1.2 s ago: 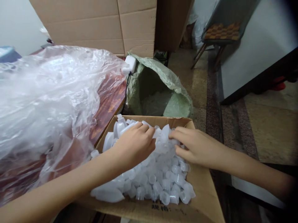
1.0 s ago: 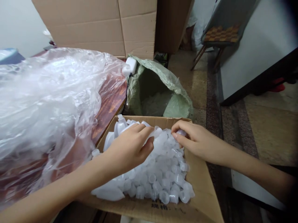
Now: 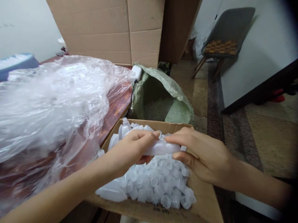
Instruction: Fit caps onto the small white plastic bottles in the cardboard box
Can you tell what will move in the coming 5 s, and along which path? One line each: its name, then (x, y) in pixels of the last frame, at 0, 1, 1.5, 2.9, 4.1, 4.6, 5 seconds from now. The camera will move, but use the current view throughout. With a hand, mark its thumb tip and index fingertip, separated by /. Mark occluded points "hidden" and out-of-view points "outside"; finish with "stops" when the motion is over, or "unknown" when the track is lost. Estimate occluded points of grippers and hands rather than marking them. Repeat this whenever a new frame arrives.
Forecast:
small white plastic bottle: hidden hidden (162, 143) (158, 163) hidden hidden hidden
left hand: (161, 131)/(152, 152) (159, 130)/(152, 152) (157, 157)/(159, 153) (161, 146)/(148, 164) (163, 142)/(160, 138) (157, 143)/(156, 144) (160, 133)/(156, 123)
right hand: (175, 155)/(165, 142) (170, 158)/(173, 154) (172, 160)/(173, 157) (176, 174)/(169, 159) (170, 130)/(166, 133) (173, 155)/(171, 156) (173, 143)/(167, 136)

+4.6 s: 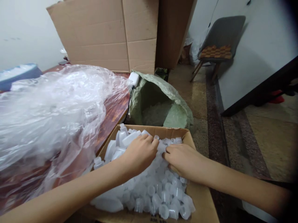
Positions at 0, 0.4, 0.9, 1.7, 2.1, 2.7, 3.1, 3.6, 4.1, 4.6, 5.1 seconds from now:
small white plastic bottle: (146, 134) (148, 132) (148, 153) (142, 164) (139, 156) (146, 156) hidden hidden hidden hidden hidden
translucent plastic cap: hidden (168, 146) (164, 158) (162, 171) (156, 159) (165, 160) hidden hidden hidden hidden hidden
small white plastic bottle: hidden hidden hidden hidden hidden hidden hidden hidden (146, 147) (140, 158) (140, 161)
translucent plastic cap: hidden hidden hidden hidden hidden hidden hidden hidden (164, 151) (157, 163) (155, 167)
left hand: (154, 148)/(154, 149) (155, 139)/(152, 129) (153, 142)/(142, 168) (139, 145)/(135, 171) (135, 142)/(127, 169) (141, 139)/(135, 169) (148, 145)/(148, 140) (141, 150)/(148, 150) (151, 148)/(144, 145) (151, 152)/(150, 158) (142, 149)/(140, 157)
right hand: (171, 161)/(169, 162) (169, 149)/(163, 142) (174, 174)/(159, 169) (162, 164)/(162, 170) (170, 201)/(155, 158) (161, 163)/(169, 172) (160, 143)/(159, 134) (167, 156)/(164, 155) (159, 157)/(160, 152) (156, 161)/(158, 159) (147, 178)/(152, 168)

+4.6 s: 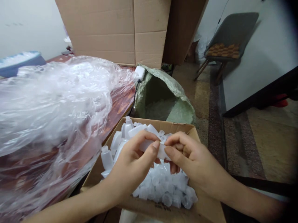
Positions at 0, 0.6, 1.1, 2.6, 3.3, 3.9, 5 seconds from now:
small white plastic bottle: (150, 147) (150, 149) (153, 155) hidden hidden hidden hidden
translucent plastic cap: (167, 152) (166, 154) (170, 163) hidden hidden hidden hidden
small white plastic bottle: hidden hidden hidden (122, 190) (133, 193) (134, 164) (140, 191)
translucent plastic cap: hidden hidden hidden hidden (161, 160) (159, 159) (153, 187)
small white plastic bottle: hidden hidden hidden hidden (131, 205) hidden (145, 167)
left hand: (161, 142)/(159, 147) (153, 138)/(149, 146) (151, 139)/(146, 148) (125, 186)/(122, 185) (138, 214)/(139, 188) (143, 160)/(142, 169) (150, 145)/(157, 184)
right hand: (165, 150)/(166, 150) (162, 163)/(162, 156) (173, 177)/(159, 146) (157, 175)/(154, 169) (162, 151)/(163, 159) (156, 163)/(147, 157) (171, 203)/(160, 199)

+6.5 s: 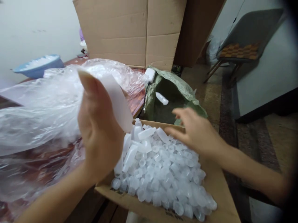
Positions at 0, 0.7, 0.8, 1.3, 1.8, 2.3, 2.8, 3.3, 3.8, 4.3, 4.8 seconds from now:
small white plastic bottle: hidden (155, 137) (157, 139) (164, 144) (164, 152) (167, 156) hidden hidden hidden hidden hidden
translucent plastic cap: hidden (179, 136) (177, 139) (178, 147) (178, 155) (186, 161) hidden hidden hidden hidden hidden
small white plastic bottle: hidden hidden hidden hidden hidden hidden hidden hidden hidden (145, 171) (158, 155)
translucent plastic cap: hidden hidden hidden hidden hidden hidden hidden hidden hidden (174, 151) (178, 161)
translucent plastic cap: hidden hidden hidden hidden hidden hidden hidden hidden hidden (187, 160) (192, 166)
right hand: (167, 134)/(173, 119) (178, 140)/(178, 132) (176, 143)/(176, 134) (177, 150)/(176, 143) (188, 175)/(173, 148) (178, 171)/(176, 161) (161, 163)/(157, 155) (165, 169)/(166, 169) (166, 168)/(166, 173) (173, 144)/(170, 147) (174, 166)/(174, 156)

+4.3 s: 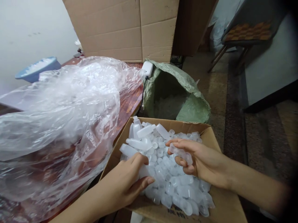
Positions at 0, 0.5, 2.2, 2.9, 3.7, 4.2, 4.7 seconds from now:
small white plastic bottle: (144, 170) (155, 154) hidden hidden hidden hidden hidden
translucent plastic cap: (173, 149) (176, 160) hidden hidden hidden hidden hidden
small white plastic bottle: hidden (147, 171) (140, 146) (157, 172) (157, 173) (158, 183) (157, 175)
translucent plastic cap: (187, 158) (190, 165) hidden (171, 171) (170, 173) (174, 184) (180, 180)
left hand: (147, 176)/(147, 169) (162, 147)/(150, 152) (169, 160)/(148, 140) (154, 155)/(161, 150) (160, 149)/(162, 139) (158, 154)/(163, 140) (186, 201)/(186, 155)
right hand: (172, 142)/(169, 145) (172, 165)/(171, 155) unknown

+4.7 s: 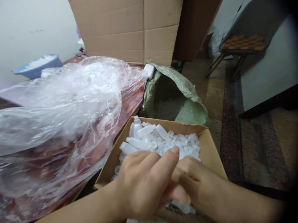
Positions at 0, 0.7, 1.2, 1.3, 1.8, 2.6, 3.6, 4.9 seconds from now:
small white plastic bottle: (157, 171) (157, 154) hidden hidden hidden hidden hidden hidden
translucent plastic cap: (179, 176) (189, 167) hidden hidden hidden hidden hidden hidden
small white plastic bottle: hidden hidden (131, 153) (133, 153) (155, 162) (173, 170) hidden hidden
translucent plastic cap: hidden hidden hidden (182, 126) (166, 162) (189, 173) hidden hidden
left hand: (185, 193)/(186, 152) (155, 166)/(156, 158) (133, 152)/(135, 151) (129, 156)/(133, 152) (153, 159)/(154, 169) (165, 149)/(152, 166) (144, 155)/(148, 144) (145, 133)/(153, 138)
right hand: (163, 169)/(169, 195) (170, 188)/(187, 175) (177, 120)/(178, 112) (174, 126)/(176, 122) (166, 170)/(161, 165) (194, 201)/(177, 157) (163, 181)/(160, 172) (165, 160)/(166, 156)

